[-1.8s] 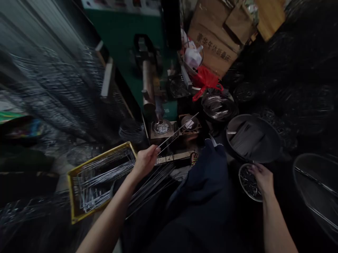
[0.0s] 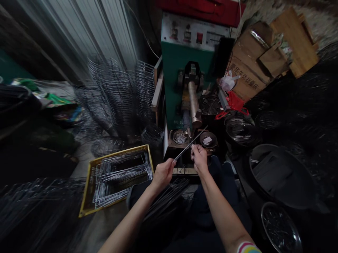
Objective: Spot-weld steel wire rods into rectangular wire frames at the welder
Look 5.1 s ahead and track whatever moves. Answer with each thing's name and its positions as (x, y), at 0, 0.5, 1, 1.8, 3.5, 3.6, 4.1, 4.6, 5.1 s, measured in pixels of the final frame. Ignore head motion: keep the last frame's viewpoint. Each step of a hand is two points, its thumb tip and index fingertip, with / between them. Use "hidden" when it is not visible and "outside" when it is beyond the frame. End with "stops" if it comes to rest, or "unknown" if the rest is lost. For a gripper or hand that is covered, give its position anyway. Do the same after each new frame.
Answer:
rectangular wire frame: (189, 145) (189, 143) (188, 143) (193, 139) hidden hidden hidden hidden hidden
bundle of wire frames: (168, 197) (168, 197) (168, 197) (168, 197) (160, 212) (162, 211) (174, 203) (160, 214) (166, 228)
small metal pin: (192, 145) (192, 142) (191, 140) (195, 137) hidden hidden hidden hidden hidden
left hand: (174, 163)/(173, 169) (175, 160)/(174, 167) (175, 158)/(174, 165) (177, 149)/(174, 155) (112, 193)/(114, 192) (123, 203)/(125, 200) (148, 219)/(142, 228) (148, 233)/(147, 226) (155, 209)/(153, 204)
right hand: (192, 145)/(193, 150) (193, 143)/(194, 148) (192, 141)/(194, 146) (197, 137)/(199, 144) (179, 207)/(179, 209) (181, 207)/(180, 208) (203, 199)/(201, 199) (170, 208)/(169, 201) (165, 202)/(164, 200)

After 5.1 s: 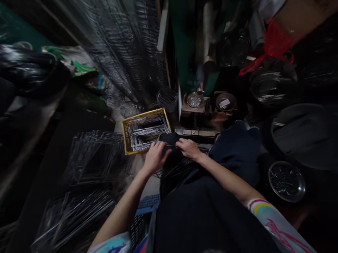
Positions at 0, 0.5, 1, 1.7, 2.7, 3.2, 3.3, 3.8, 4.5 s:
rectangular wire frame: (177, 153) (191, 132) (186, 130) (209, 130) (226, 140) (228, 138) (227, 136) (219, 135) (209, 139)
straight steel rod: hidden hidden hidden hidden hidden hidden hidden (278, 122) (236, 131)
bundle of wire frames: (180, 165) (184, 159) stops
left hand: (169, 150)/(167, 147) (186, 116)/(182, 118) (180, 112)/(173, 113) (182, 143)/(180, 147) (210, 164)/(198, 145) (206, 162)/(193, 146) (204, 161)/(192, 146) (196, 161)/(187, 145) (186, 169)/(178, 150)
right hand: (177, 147)/(177, 146) (197, 136)/(196, 136) (192, 137)/(192, 135) (244, 144)/(242, 143) (295, 159)/(293, 155) (278, 134)/(280, 136) (279, 136)/(281, 138) (276, 144)/(278, 135) (234, 151)/(229, 142)

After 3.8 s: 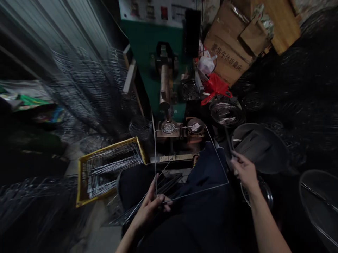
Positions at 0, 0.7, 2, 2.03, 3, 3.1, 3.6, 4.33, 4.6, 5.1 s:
rectangular wire frame: (187, 160) (177, 166) (182, 168) (182, 169) (185, 183) (188, 186) (193, 188) (175, 166) (174, 166) (174, 162)
straight steel rod: (229, 141) (197, 155) (176, 157) (176, 157) (205, 145) (187, 155) (207, 167) (180, 160) (173, 161) (174, 158)
left hand: (164, 195)/(157, 177) (153, 208)/(147, 186) (152, 211)/(149, 182) (152, 210)/(150, 181) (157, 180)/(160, 176) (162, 187)/(165, 183) (163, 224)/(168, 197) (141, 208)/(137, 185) (141, 205)/(137, 183) (141, 201)/(137, 180)
right hand: (232, 160)/(232, 151) (198, 174)/(194, 166) (187, 207)/(179, 187) (188, 207)/(179, 188) (204, 176)/(201, 159) (194, 195)/(188, 174) (200, 206)/(199, 184) (183, 201)/(178, 179) (182, 207)/(173, 185) (184, 202)/(174, 182)

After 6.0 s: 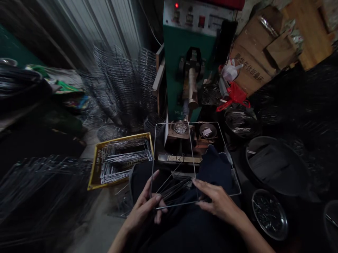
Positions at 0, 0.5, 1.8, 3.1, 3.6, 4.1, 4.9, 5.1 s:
rectangular wire frame: (192, 160) (191, 160) (185, 106) hidden hidden (206, 141) (204, 143) (202, 143)
straight steel rod: (192, 156) (193, 155) (184, 104) hidden hidden hidden hidden hidden
small metal pin: hidden hidden hidden hidden hidden (265, 189) (241, 189) (241, 194)
left hand: (161, 193)/(155, 173) (160, 191)/(155, 171) (163, 120)/(160, 112) unknown
right hand: (200, 204)/(193, 181) (199, 201)/(193, 178) (190, 123)/(190, 115) (268, 193)/(267, 193) (271, 205)/(270, 206) (268, 190)/(265, 187) (243, 194)/(239, 191) (243, 195)/(241, 195)

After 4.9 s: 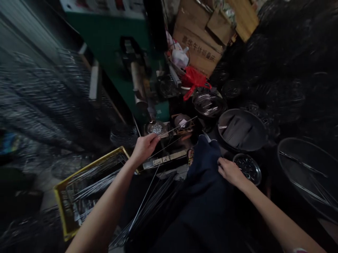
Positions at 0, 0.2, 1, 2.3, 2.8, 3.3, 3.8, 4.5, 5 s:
rectangular wire frame: (172, 137) (172, 137) (154, 135) (144, 127) (149, 126) (150, 127) (154, 133) (86, 192) hidden
small metal pin: (218, 163) (219, 168) (158, 133) (148, 124) (151, 123) (153, 121) hidden hidden hidden
left hand: (160, 137)/(157, 143) (160, 136)/(158, 141) (139, 149)/(140, 154) (133, 143)/(134, 149) (136, 140)/(138, 145) (136, 134)/(136, 140) (139, 144)/(139, 149) (49, 208)/(54, 208) (106, 235)/(114, 229)
right hand: (220, 167)/(217, 165) (220, 167)/(219, 168) (157, 132)/(161, 137) (147, 125)/(153, 129) (151, 124)/(156, 128) (151, 120)/(158, 126) (161, 161)/(167, 164) (165, 184)/(167, 185) (166, 182)/(166, 182)

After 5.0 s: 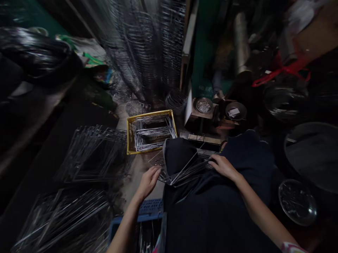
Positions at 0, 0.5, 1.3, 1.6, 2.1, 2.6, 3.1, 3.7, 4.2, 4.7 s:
rectangular wire frame: hidden hidden (191, 160) (187, 158) (213, 138) (225, 133) (238, 129) (230, 169) (221, 174) (225, 162)
straight steel rod: hidden hidden hidden hidden hidden hidden hidden (308, 157) (308, 166) (279, 147)
bundle of wire frames: (185, 171) (199, 171) (189, 169) stops
left hand: (160, 172)/(163, 170) (181, 181)/(181, 176) (168, 177)/(167, 176) (164, 174)/(163, 170) (190, 134)/(185, 136) (193, 145)/(189, 145) (243, 141)/(235, 140) (196, 186)/(190, 170) (191, 194)/(183, 171) (194, 188)/(183, 165)
right hand: (210, 162)/(208, 162) (226, 164)/(223, 163) (191, 153)/(193, 154) (191, 150)/(192, 150) (239, 145)/(235, 144) (288, 153)/(292, 157) (289, 154)/(292, 156) (305, 164)/(304, 160) (310, 179)/(311, 167) (271, 187)/(275, 164)

